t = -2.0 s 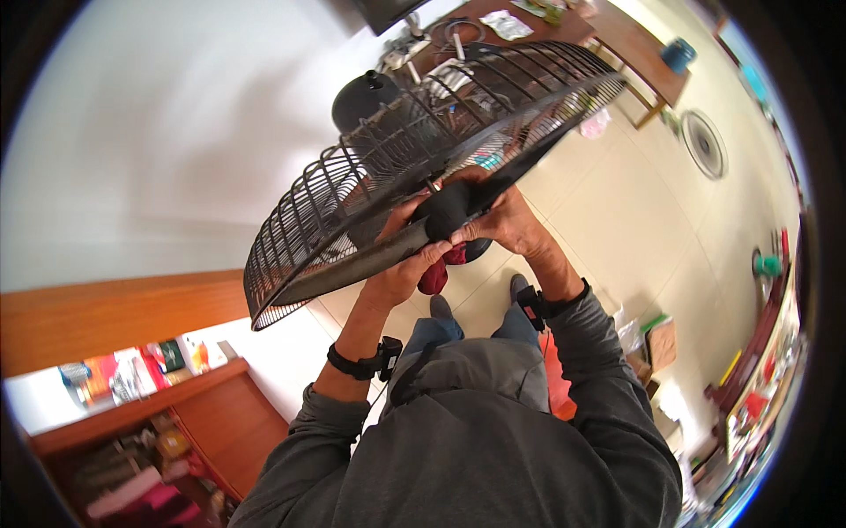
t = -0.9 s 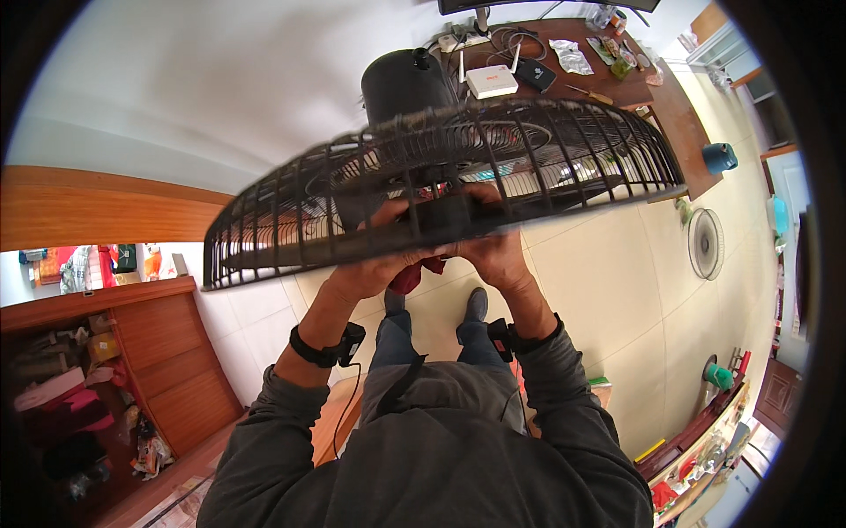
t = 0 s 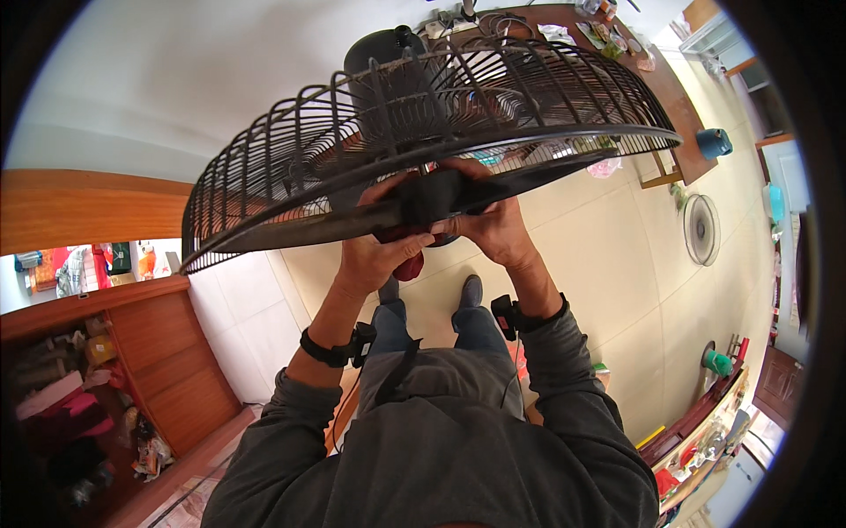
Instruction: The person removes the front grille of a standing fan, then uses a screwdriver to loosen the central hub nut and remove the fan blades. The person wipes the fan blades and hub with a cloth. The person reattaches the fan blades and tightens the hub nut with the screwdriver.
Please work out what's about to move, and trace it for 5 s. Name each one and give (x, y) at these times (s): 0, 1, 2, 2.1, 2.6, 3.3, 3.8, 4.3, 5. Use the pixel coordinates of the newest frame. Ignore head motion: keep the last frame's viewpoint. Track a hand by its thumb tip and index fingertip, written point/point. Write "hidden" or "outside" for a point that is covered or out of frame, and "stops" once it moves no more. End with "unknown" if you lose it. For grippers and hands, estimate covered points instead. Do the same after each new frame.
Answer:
black fan blade assembly: (428, 198) (428, 203) (439, 196) (440, 195) (439, 191) (447, 198) stops
dark red cloth: (408, 264) (433, 258) (436, 243) (434, 243) (403, 243) (394, 240) (379, 264) (352, 265) hidden
black hub nut: hidden (477, 205) (511, 194) (540, 199) (474, 258) (413, 283) hidden hidden hidden
left hand: (428, 238)/(407, 186) (443, 234)/(398, 178) (444, 214)/(401, 174) (443, 216)/(400, 170) (414, 232)/(424, 210) (406, 222)/(410, 203) (406, 232)/(419, 237) (348, 237)/(352, 243) (343, 262)/(341, 262)
right hand: (433, 233)/(443, 170) (428, 225)/(449, 166) (501, 186)/(500, 158) (519, 184)/(516, 168) (486, 244)/(468, 243) (427, 262)/(420, 261) (390, 254)/(428, 229) (554, 156)/(561, 157) (579, 95)/(580, 92)

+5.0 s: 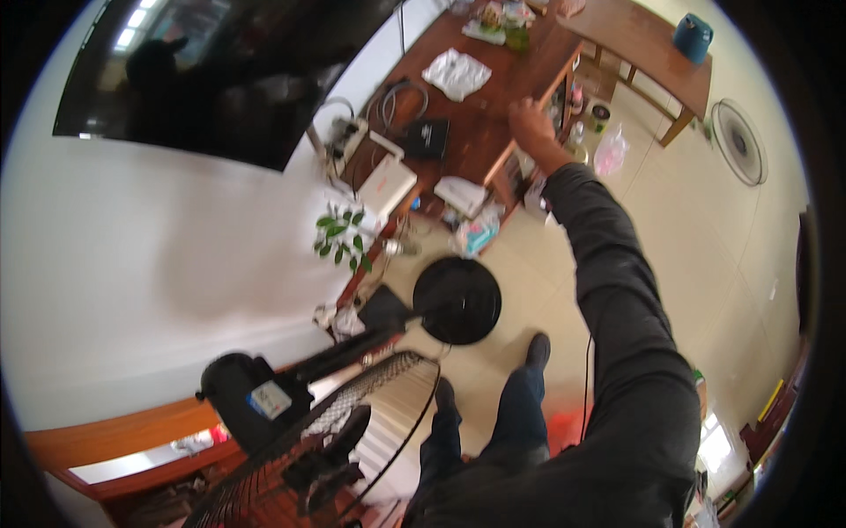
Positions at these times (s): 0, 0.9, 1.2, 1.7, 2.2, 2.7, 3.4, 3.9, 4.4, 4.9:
black fan blade assembly: (321, 473) (312, 469) (306, 482) (305, 492) (312, 492) (313, 491) (312, 493) (310, 493) (313, 490) (314, 483)
dark red cloth: hidden (324, 468) (328, 478) (318, 483) (322, 477) (320, 474) (321, 477) (322, 477) (323, 475) (321, 468)
yellow-handled screwdriver: hidden (378, 512) (356, 519) (357, 519) (364, 527) outside outside (363, 511) (380, 502) (401, 494)
left hand: (342, 446)/(344, 442) (332, 464)/(314, 421) (330, 475)/(303, 420) (327, 478)/(324, 447) (328, 472)/(335, 455) (321, 468)/(337, 454) (321, 469)/(337, 459) (322, 470)/(335, 457) (320, 468)/(338, 452) (317, 461)/(334, 442)
right hand: (519, 120)/(518, 113) (385, 488)/(399, 478) (360, 493)/(380, 484) (358, 491)/(378, 487) (359, 498)/(377, 494) (408, 513)/(420, 505) (406, 513)/(420, 504) (364, 487)/(375, 476) (396, 482)/(386, 470) (424, 471)/(410, 471)

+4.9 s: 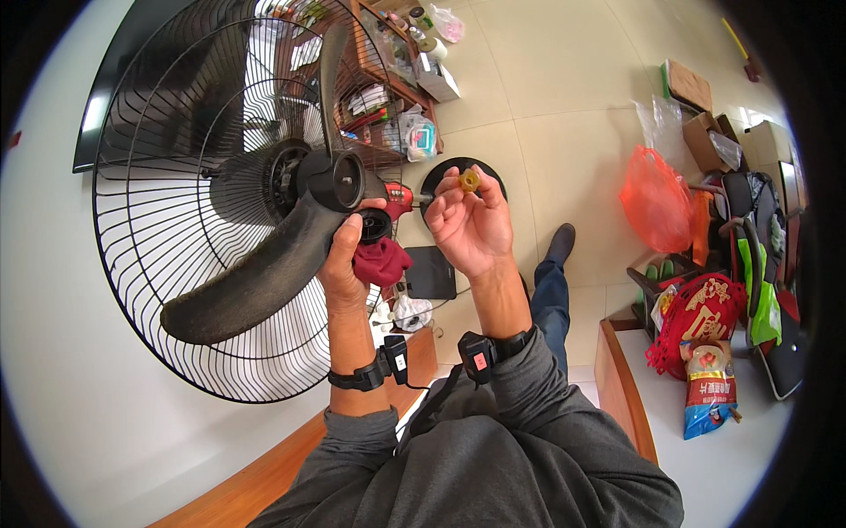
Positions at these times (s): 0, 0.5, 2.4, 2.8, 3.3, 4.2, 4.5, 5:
black fan blade assembly: (332, 180) (333, 180) (334, 180) (333, 180) (334, 182) (337, 183) (346, 175) (356, 211)
dark red cloth: (381, 261) (383, 263) (383, 264) (385, 264) (384, 263) (389, 262) (399, 255) (400, 260)
black hub nut: (373, 226) (374, 226) (377, 226) (377, 225) (379, 224) (381, 224) (394, 218) (393, 229)
yellow-handled screwdriver: (469, 182) (459, 191) (416, 176) (422, 178) (406, 184) (395, 187) (505, 153) (479, 46)
left hand: (351, 219)/(355, 189) (353, 219)/(356, 190) (358, 225)/(365, 196) (355, 224)/(366, 196) (356, 225)/(360, 189) (360, 220)/(362, 194) (377, 213)/(381, 195) (382, 229)/(349, 209)
right hand: (479, 171)/(459, 171) (473, 172)/(449, 170) (409, 172)/(418, 161) (405, 173)/(413, 163) (422, 177)/(428, 163) (430, 163)/(429, 154) (525, 139)/(523, 138) (498, 66)/(503, 66)

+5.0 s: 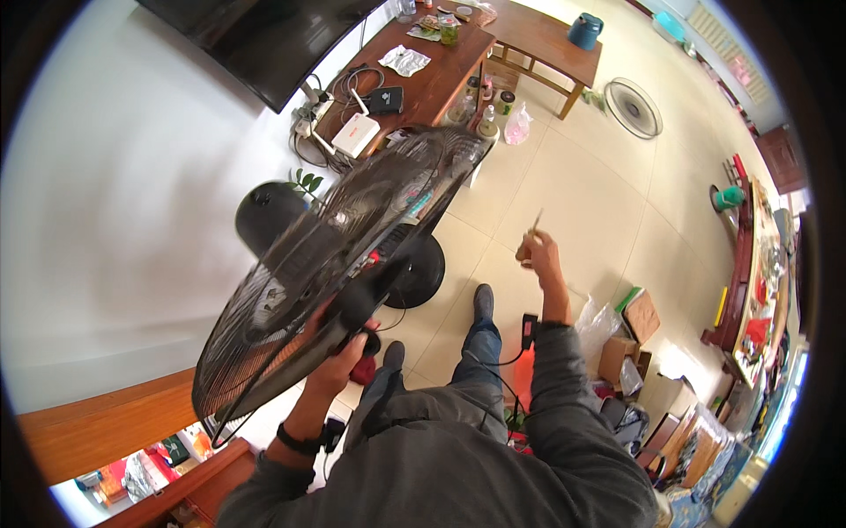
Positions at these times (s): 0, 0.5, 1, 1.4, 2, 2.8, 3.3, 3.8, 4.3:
black fan blade assembly: (352, 306) (354, 326) (366, 374) (370, 339) (364, 298) (365, 305) (359, 306) stops
dark red cloth: (362, 370) (383, 377) (391, 411) (394, 389) (389, 358) (402, 343) stops
yellow-handled screwdriver: (530, 236) (454, 118) (418, 98) (410, 97) (410, 97) (410, 97) (410, 97) hidden hidden
left hand: (361, 335)/(348, 302) (367, 354)/(331, 326) (359, 396)/(341, 378) (366, 361)/(343, 346) (388, 311)/(357, 289) (394, 298)/(357, 285) (395, 304)/(354, 287) (397, 303)/(352, 283) (399, 301)/(360, 282)
right hand: (524, 234)/(527, 232) (448, 133)/(449, 128) (414, 117)/(421, 109) (463, 181)/(462, 186) (417, 301)/(392, 279) (386, 276)/(356, 268) (386, 286)/(349, 271) (381, 284)/(341, 274) (385, 286)/(341, 273)

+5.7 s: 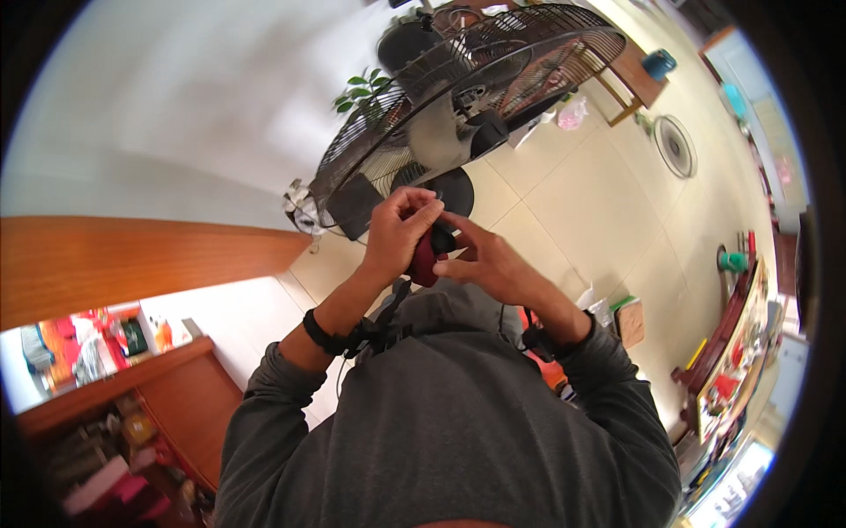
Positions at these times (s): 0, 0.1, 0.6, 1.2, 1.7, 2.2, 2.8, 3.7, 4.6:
black fan blade assembly: (478, 133) (478, 133) (478, 133) (478, 133) (478, 133) (478, 133) (478, 133) (457, 128) (474, 132)
dark red cloth: (424, 261) (417, 269) (401, 276) (424, 269) (418, 223) (425, 229) (487, 186) (479, 171) (475, 161)
black hub nut: (443, 239) (439, 248) (437, 268) (467, 229) (483, 176) (489, 194) (497, 205) hidden hidden
left hand: (437, 206)/(434, 202) (432, 213)/(431, 210) (418, 228)/(420, 234) (452, 229)/(453, 219) (428, 178)/(423, 163) (433, 181)/(431, 169) (442, 189)/(438, 162) (417, 146)/(425, 143) (455, 164)/(449, 150)
right hand: (444, 263)/(444, 221) (418, 270)/(419, 232) (421, 275)/(417, 255) (455, 240)/(475, 212) (468, 185)/(496, 164) (496, 199)/(492, 178) (474, 201)/(494, 177) (498, 151)/(483, 155) (465, 187)/(472, 161)

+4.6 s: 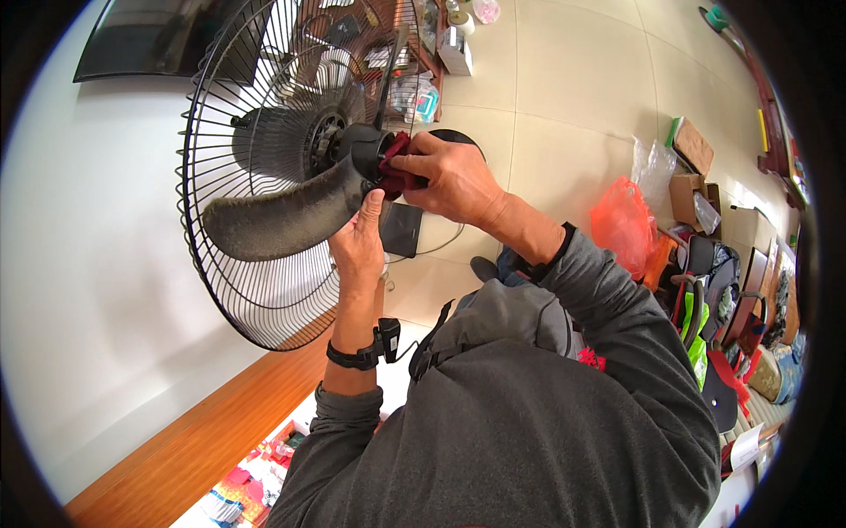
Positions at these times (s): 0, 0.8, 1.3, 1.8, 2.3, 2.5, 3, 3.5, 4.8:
dark red cloth: (399, 165) (394, 151) (399, 146) (414, 196) (418, 168) (419, 192) (446, 240) (453, 223) (444, 214)
left hand: (379, 192)/(369, 179) (366, 172)/(352, 168) (367, 168)/(353, 171) (367, 173)/(351, 168) (381, 204)/(339, 168) (382, 215)/(342, 176) (444, 238)/(439, 190) (444, 216)/(465, 190) (456, 213)/(436, 183)
right hand: (411, 194)/(397, 167) (402, 187)/(389, 155) (411, 182)/(400, 148) (415, 197)/(405, 173) (406, 180)/(413, 149) (415, 190)/(413, 175) (454, 225)/(450, 229) (463, 239)/(458, 158) (476, 207)/(457, 204)

